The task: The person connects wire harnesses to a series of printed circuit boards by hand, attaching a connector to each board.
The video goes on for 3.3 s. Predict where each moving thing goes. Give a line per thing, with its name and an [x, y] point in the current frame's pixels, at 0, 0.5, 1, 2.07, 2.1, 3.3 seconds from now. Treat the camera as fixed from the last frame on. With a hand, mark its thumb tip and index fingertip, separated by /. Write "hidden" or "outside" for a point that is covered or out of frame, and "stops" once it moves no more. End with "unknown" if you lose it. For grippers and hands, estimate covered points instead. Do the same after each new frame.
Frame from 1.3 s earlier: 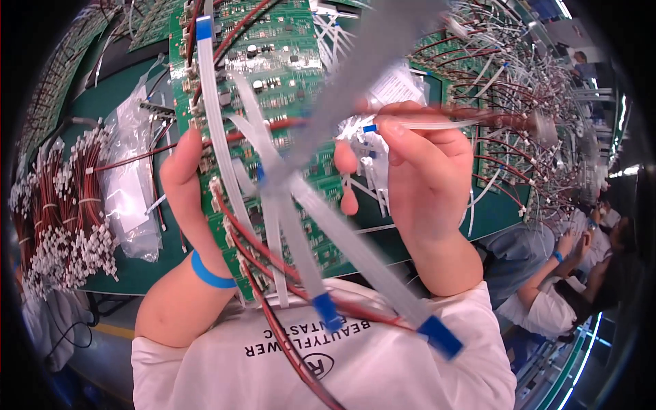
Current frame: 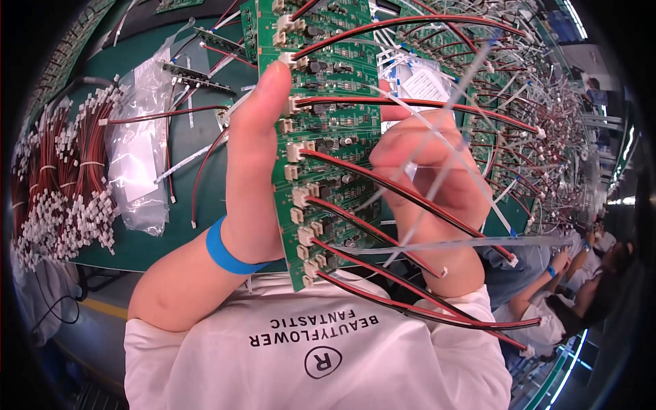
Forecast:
green circuit board panel with wires: [326, 138] [333, 148] [331, 149] [318, 153] [320, 152] [326, 122]
white ribbon cable with blue ends: [436, 184] [401, 203] [403, 199] [409, 199] [410, 199] [342, 200]
left hand: [243, 66]/[367, 71] [222, 78]/[368, 77] [289, 67]/[380, 87] [282, 81]/[365, 62] [292, 85]/[374, 67] [260, 53]/[366, 86]
right hand: [366, 167]/[380, 156] [339, 190]/[354, 178] [334, 179]/[342, 170] [332, 191]/[342, 173] [332, 191]/[342, 174] [430, 107]/[413, 101]

